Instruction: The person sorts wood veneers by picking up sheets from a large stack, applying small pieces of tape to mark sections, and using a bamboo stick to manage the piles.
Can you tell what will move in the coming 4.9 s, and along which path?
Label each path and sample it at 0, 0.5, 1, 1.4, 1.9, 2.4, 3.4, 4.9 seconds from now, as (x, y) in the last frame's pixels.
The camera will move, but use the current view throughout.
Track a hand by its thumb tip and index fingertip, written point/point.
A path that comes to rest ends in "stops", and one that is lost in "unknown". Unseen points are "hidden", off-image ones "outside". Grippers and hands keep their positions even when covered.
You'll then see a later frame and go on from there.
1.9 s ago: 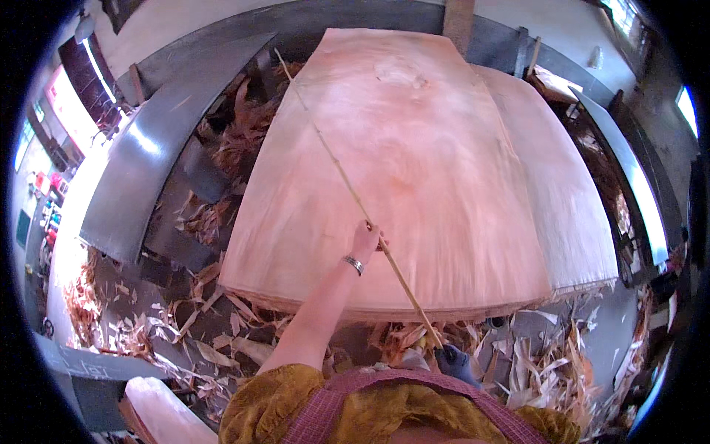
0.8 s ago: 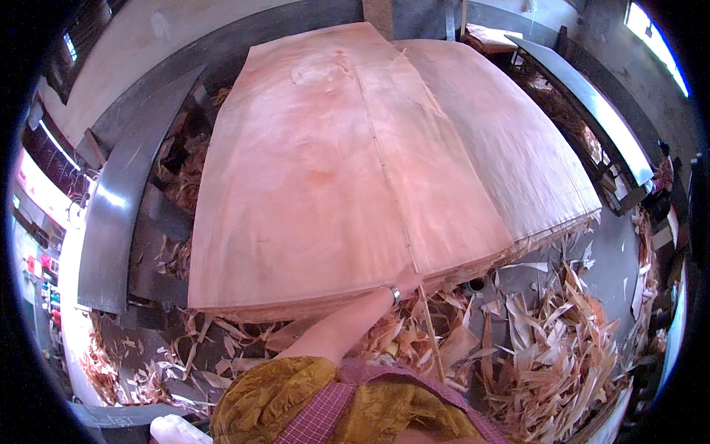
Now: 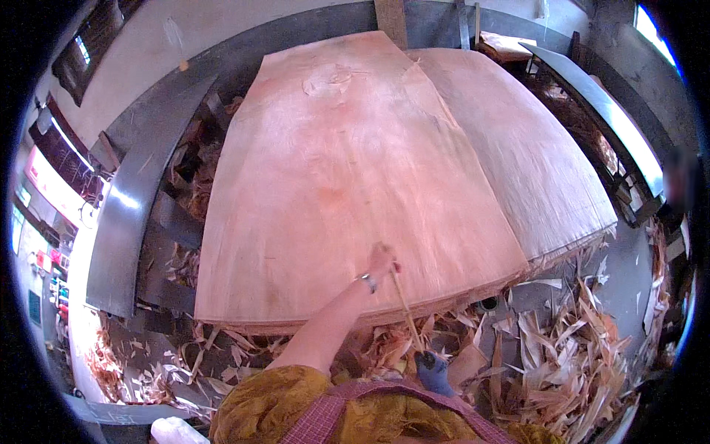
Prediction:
long bamboo stick: (372, 222) (364, 226) (407, 204) (345, 229) (287, 214) (278, 215) (167, 210) (82, 274)
left hand: (390, 247)/(388, 250) (383, 251)/(382, 257) (421, 239)/(417, 242) (374, 252)/(370, 256) (316, 249)/(316, 253) (216, 352)/(219, 351) (162, 385)/(163, 386) (89, 341)/(92, 343)
right hand: (417, 355)/(421, 357) (407, 348)/(412, 348) (433, 344)/(433, 350) (420, 334)/(425, 335) (375, 328)/(383, 329) (307, 284)/(317, 290) (181, 258)/(189, 263) (81, 277)/(84, 277)

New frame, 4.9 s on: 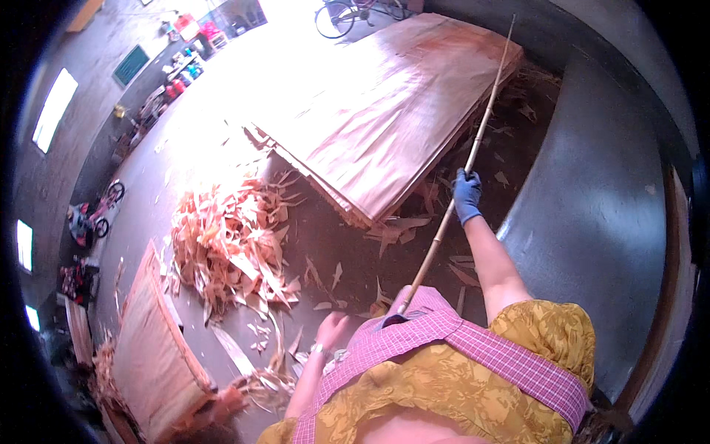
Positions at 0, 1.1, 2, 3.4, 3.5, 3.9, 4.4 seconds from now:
long bamboo stick: (469, 166) (358, 123) hidden (459, 177) (484, 190) (605, 237) (647, 272)
large wood veneer sheet: (383, 111) (351, 102) (316, 80) (384, 87) (405, 91) (531, 127) (618, 213)
small dark knife: hidden (368, 189) (290, 109) (447, 220) (475, 231) (582, 304) hidden
left hand: (347, 319)/(343, 318) (286, 175)/(283, 180) (299, 173)/(296, 176) (322, 148)/(328, 151) (342, 149)/(347, 153) (436, 170)/(441, 177) (522, 250)/(521, 260)
right hand: (460, 168)/(462, 175) (365, 191)/(371, 193) (285, 110)/(293, 108) (427, 211)/(442, 215) (461, 219)/(480, 222) (576, 292)/(581, 296) (608, 346)/(608, 351)

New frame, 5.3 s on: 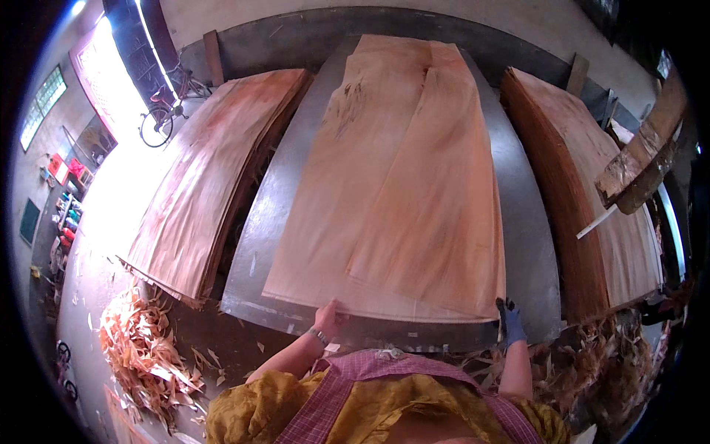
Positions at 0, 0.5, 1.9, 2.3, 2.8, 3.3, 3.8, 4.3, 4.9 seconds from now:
long bamboo stick: (497, 200) (496, 314) hidden (547, 272) hidden hidden hidden hidden hidden
large wood veneer sheet: (399, 178) (418, 180) (458, 210) (452, 223) (445, 212) (463, 220) stops
small dark knife: hidden hidden hidden hidden hidden (452, 314) (487, 419) outside outside
left hand: (335, 299)/(341, 305) (364, 314)/(366, 316) (384, 309)/(386, 314) (387, 315)/(386, 320) (399, 320)/(398, 325) (411, 350)/(414, 358) (450, 379)/(444, 381) (529, 404)/(522, 404) outside
right hand: (500, 301)/(503, 302) (494, 328)/(496, 333) (556, 316)/(559, 319) (546, 371)/(546, 375) (524, 339)/(519, 342) (445, 320)/(450, 312) (504, 440)/(507, 442) outside outside

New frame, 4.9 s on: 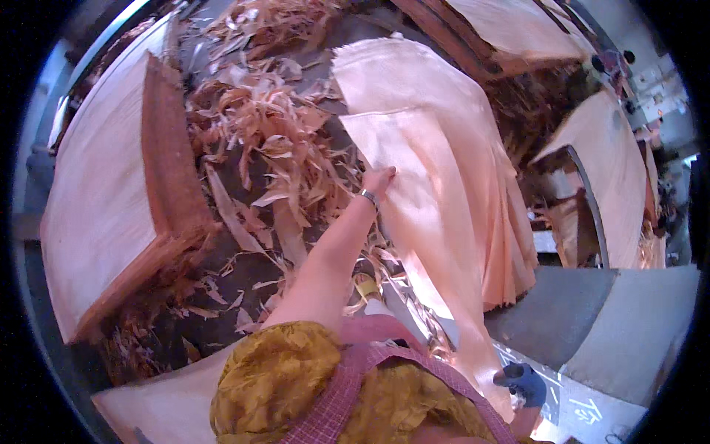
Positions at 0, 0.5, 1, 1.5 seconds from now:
narrow wood veneer strip: (433, 228) (203, 230) (130, 334) (127, 370)
small dark knife: (501, 379) (313, 223) (73, 238) (75, 334)
left hand: (394, 169)/(392, 172) (128, 320)/(130, 318) (149, 440)/(151, 437) outside
right hand: (499, 382)/(500, 378) (314, 228)/(319, 221) (75, 240)/(72, 230) (75, 333)/(75, 334)

